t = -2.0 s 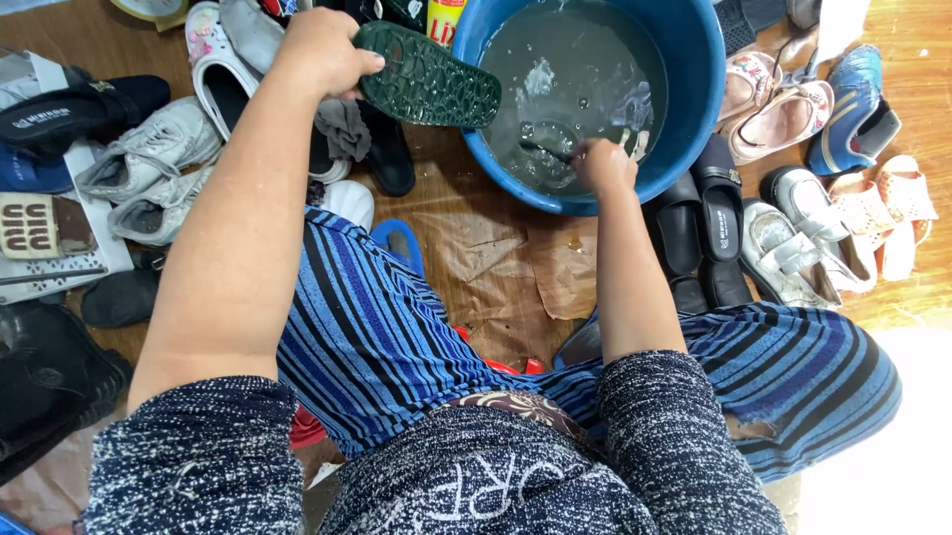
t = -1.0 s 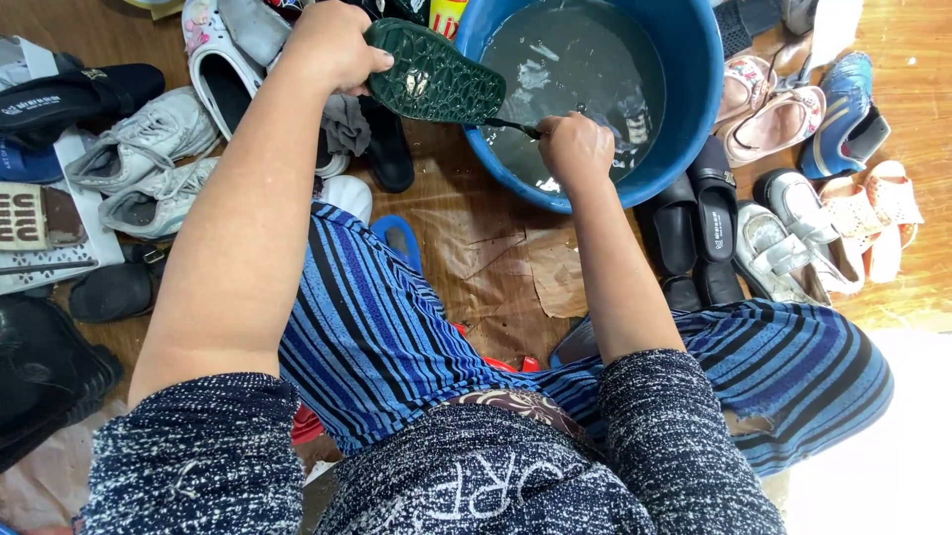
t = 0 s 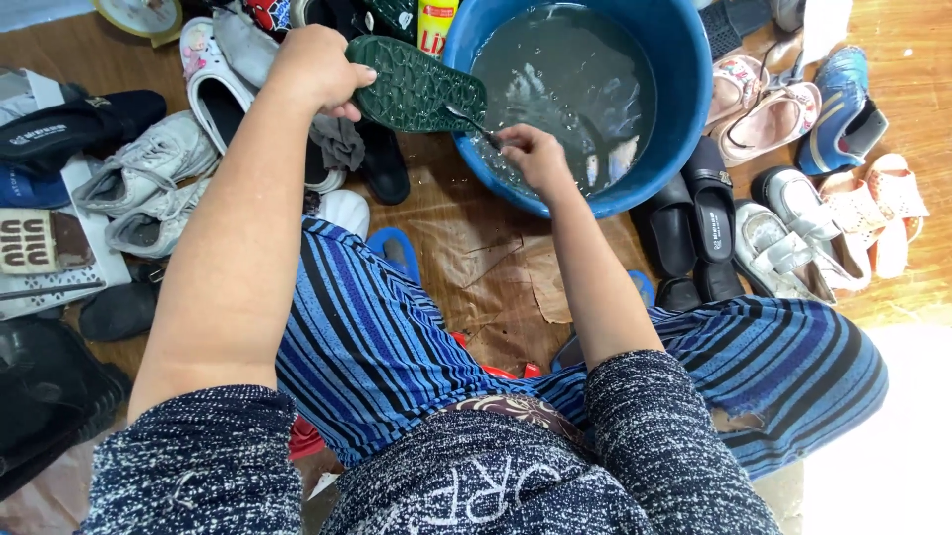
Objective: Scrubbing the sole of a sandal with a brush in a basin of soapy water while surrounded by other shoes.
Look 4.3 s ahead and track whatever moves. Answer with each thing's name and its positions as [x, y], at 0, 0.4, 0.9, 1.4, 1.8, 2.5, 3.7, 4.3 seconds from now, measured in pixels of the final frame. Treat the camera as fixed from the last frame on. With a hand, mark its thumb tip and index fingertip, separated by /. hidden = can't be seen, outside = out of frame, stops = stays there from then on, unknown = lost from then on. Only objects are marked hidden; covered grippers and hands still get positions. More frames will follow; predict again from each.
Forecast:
dark green rubber sandal: [412, 88] [415, 90] [427, 109] [428, 129] [428, 134] [442, 136] [450, 137] [445, 131]
black toothbrush: [483, 132] [473, 128] [520, 158] [532, 159] [533, 138] [487, 124] [579, 147] [495, 121]
left hand: [364, 81]/[350, 87] [365, 80]/[351, 83] [366, 101]/[369, 85] [380, 111]/[372, 61] [383, 140]/[381, 129] [383, 126]/[392, 117] stops
right hand: [507, 154]/[499, 138] [501, 152]/[493, 134] [531, 177]/[527, 166] [550, 175]/[549, 168] [560, 165]/[554, 151] [521, 160]/[509, 145] [595, 168]/[590, 165] [524, 153]/[515, 136]

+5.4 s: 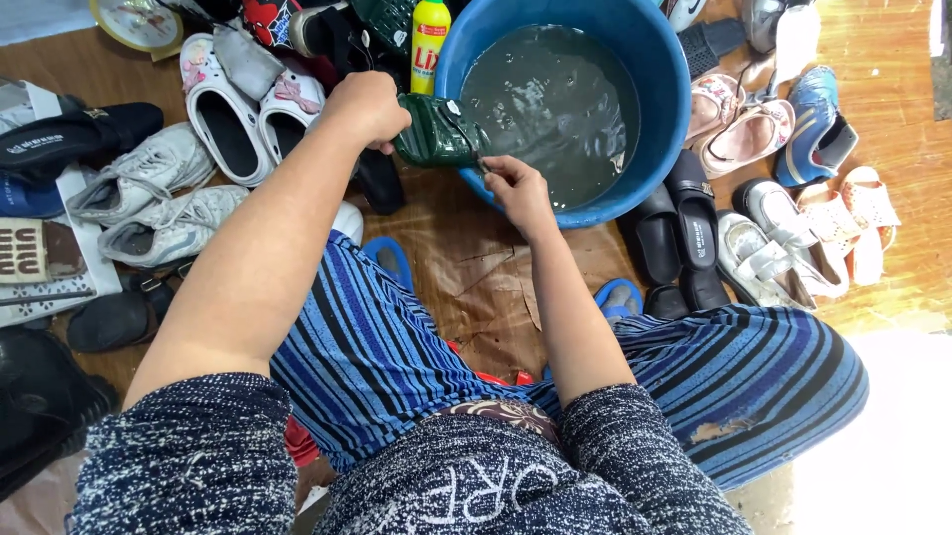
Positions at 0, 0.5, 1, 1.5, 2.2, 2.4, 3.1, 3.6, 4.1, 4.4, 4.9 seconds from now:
dark green rubber sandal: [434, 131] [433, 132] [431, 124] [433, 121] [434, 119] [431, 120] [427, 117] [422, 138] [448, 146] [451, 155] [458, 151]
black toothbrush: [478, 152] [498, 148] [489, 161] [460, 163] [457, 163] [429, 163] [491, 172] [530, 162] [514, 139] [519, 162] [521, 150]
left hand: [390, 120]/[389, 125] [380, 116]/[380, 132] [370, 106]/[379, 124] [375, 101]/[380, 119] [377, 103]/[382, 118] [377, 104]/[383, 119] [366, 108]/[373, 124] [377, 134]/[365, 148] [399, 141]/[393, 132] [403, 149]/[397, 139] [412, 137]/[409, 119]
right hand: [489, 180]/[484, 164] [516, 179]/[511, 164] [500, 179]/[494, 161] [469, 193]/[469, 178] [456, 191]/[461, 175] [433, 199]/[440, 180] [489, 186]/[489, 186] [546, 185]/[544, 178] [531, 165]/[523, 156] [538, 186]/[530, 181] [542, 175]/[536, 166]

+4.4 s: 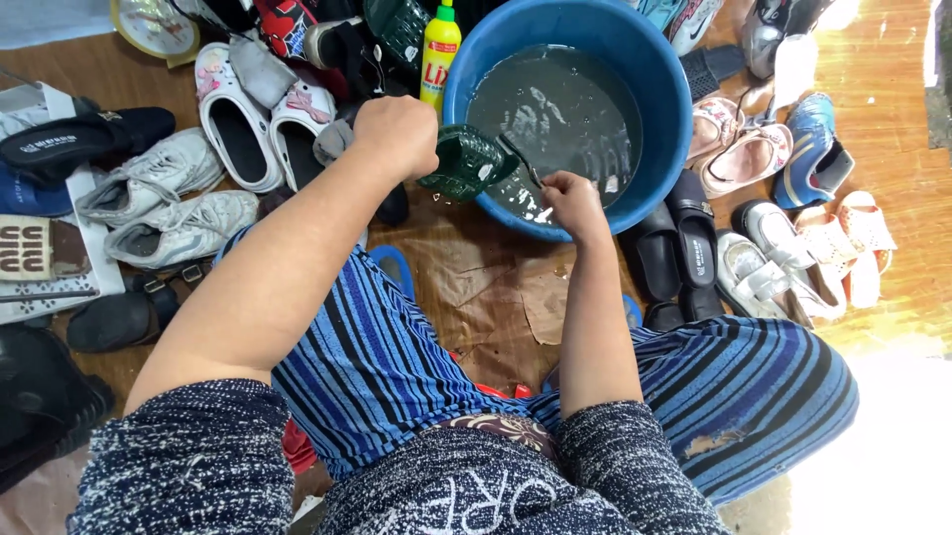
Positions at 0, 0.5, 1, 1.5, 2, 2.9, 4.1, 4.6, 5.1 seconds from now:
dark green rubber sandal: [464, 160] [471, 157] [465, 151] [459, 160] [467, 151] [466, 146] [452, 141] [447, 129] [449, 127]
black toothbrush: [531, 169] [534, 157] [538, 166] [546, 165] [561, 192] [534, 142] [544, 172] [516, 146] [484, 156]
left hand: [416, 153]/[411, 143] [426, 141]/[424, 124] [416, 142]/[412, 129] [390, 160]/[392, 161] [406, 138]/[403, 125] [427, 137]/[428, 123] [401, 146]/[400, 134] [411, 130]/[400, 121] [418, 128]/[403, 122]
right hand: [549, 194]/[541, 188] [553, 182]/[547, 173] [555, 189]/[550, 182] [558, 187]/[558, 179] [582, 206]/[579, 209] [552, 169]/[551, 159] [558, 193]/[557, 189] [531, 174]/[527, 154] [495, 193]/[493, 173]

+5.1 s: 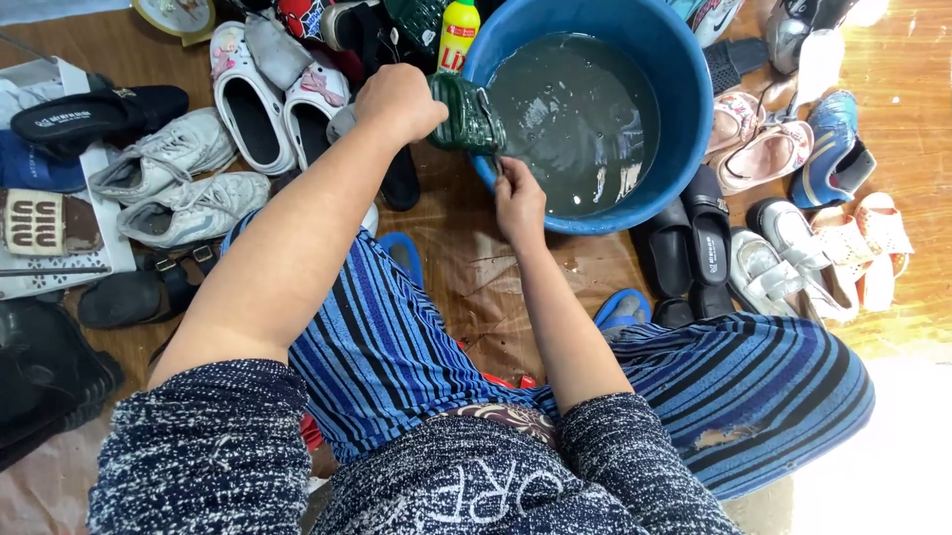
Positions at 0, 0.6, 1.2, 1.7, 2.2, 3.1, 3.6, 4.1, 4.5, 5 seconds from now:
dark green rubber sandal: [460, 113] [454, 113] [457, 105] [457, 105] [458, 103] [462, 96] [456, 93] [446, 93] [450, 93] [443, 121]
black toothbrush: [494, 144] [482, 151] [521, 145] [484, 156] [457, 149] [476, 136] [535, 142] [531, 146] [541, 149] [554, 160]
left hand: [429, 113]/[413, 105] [417, 97]/[412, 72] [407, 80]/[409, 92] [403, 85]/[409, 93] [399, 84]/[405, 91] [410, 71]/[414, 85] [404, 72]/[409, 85] [389, 73]/[392, 92] [385, 78]/[390, 95] [389, 119]/[379, 127]
right hand: [503, 182]/[502, 162] [499, 186]/[500, 165] [523, 186]/[529, 165] [489, 185]/[491, 160] [460, 189]/[464, 163] [492, 169]/[491, 147] [547, 173]/[545, 152] [543, 173]/[542, 151] [553, 176]/[551, 164] [573, 179]/[568, 174]

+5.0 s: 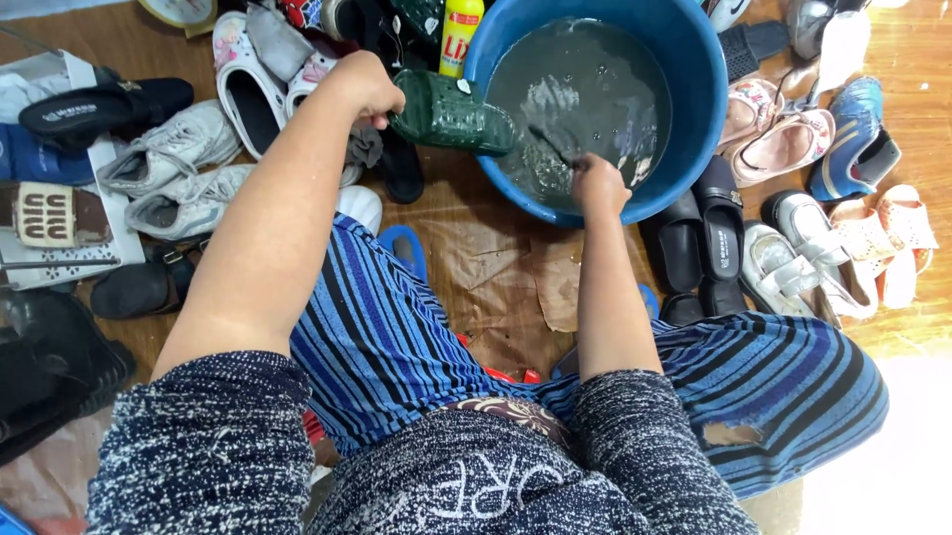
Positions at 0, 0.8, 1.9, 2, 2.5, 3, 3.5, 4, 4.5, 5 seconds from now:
black toothbrush: [561, 152] [490, 145] [498, 127] [494, 152] [499, 159] [519, 142] [533, 151] [513, 151] [505, 162] [537, 161]
left hand: [393, 111]/[383, 120] [400, 130]/[401, 105] [400, 125]/[396, 121] [383, 128]/[386, 117] [391, 123]/[386, 126] stops
right hand: [580, 171]/[574, 166] [492, 155]/[482, 143] [516, 144]/[507, 128] [507, 161]/[496, 147] [515, 171]/[506, 159] [535, 162]/[529, 152] [552, 172]/[546, 164] [530, 177]/[526, 162] [524, 183]/[517, 167] [558, 182]/[553, 172]

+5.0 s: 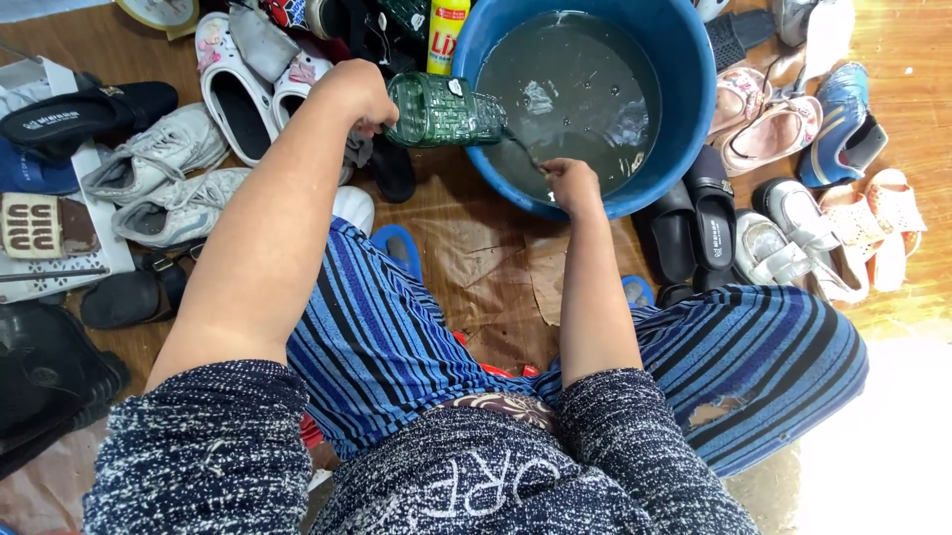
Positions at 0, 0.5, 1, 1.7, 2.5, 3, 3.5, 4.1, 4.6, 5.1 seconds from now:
dark green rubber sandal: [439, 110] [444, 115] [449, 118] [447, 119] [449, 121] [451, 119] [453, 112] [474, 121] [481, 130] [477, 139]
black toothbrush: [531, 159] [525, 141] [574, 157] [479, 149] [495, 130] [494, 146] [447, 170] [446, 204] [453, 199] [450, 208]
left hand: [384, 125]/[371, 130] [382, 128]/[372, 127] [383, 131]/[377, 129] [379, 131]/[378, 132] [379, 135]/[377, 131] [380, 132]/[382, 125] [409, 129]/[393, 136] [425, 132]/[412, 134] [442, 133]/[433, 142] [447, 139]/[432, 146]
right hand: [552, 180]/[546, 170] [541, 168]/[538, 152] [599, 170]/[596, 170] [488, 158]/[477, 140] [511, 152]/[508, 137] [512, 168]/[506, 150] [456, 199]/[450, 186] [442, 206]/[442, 205] [451, 198]/[452, 196] [447, 219]/[448, 212]

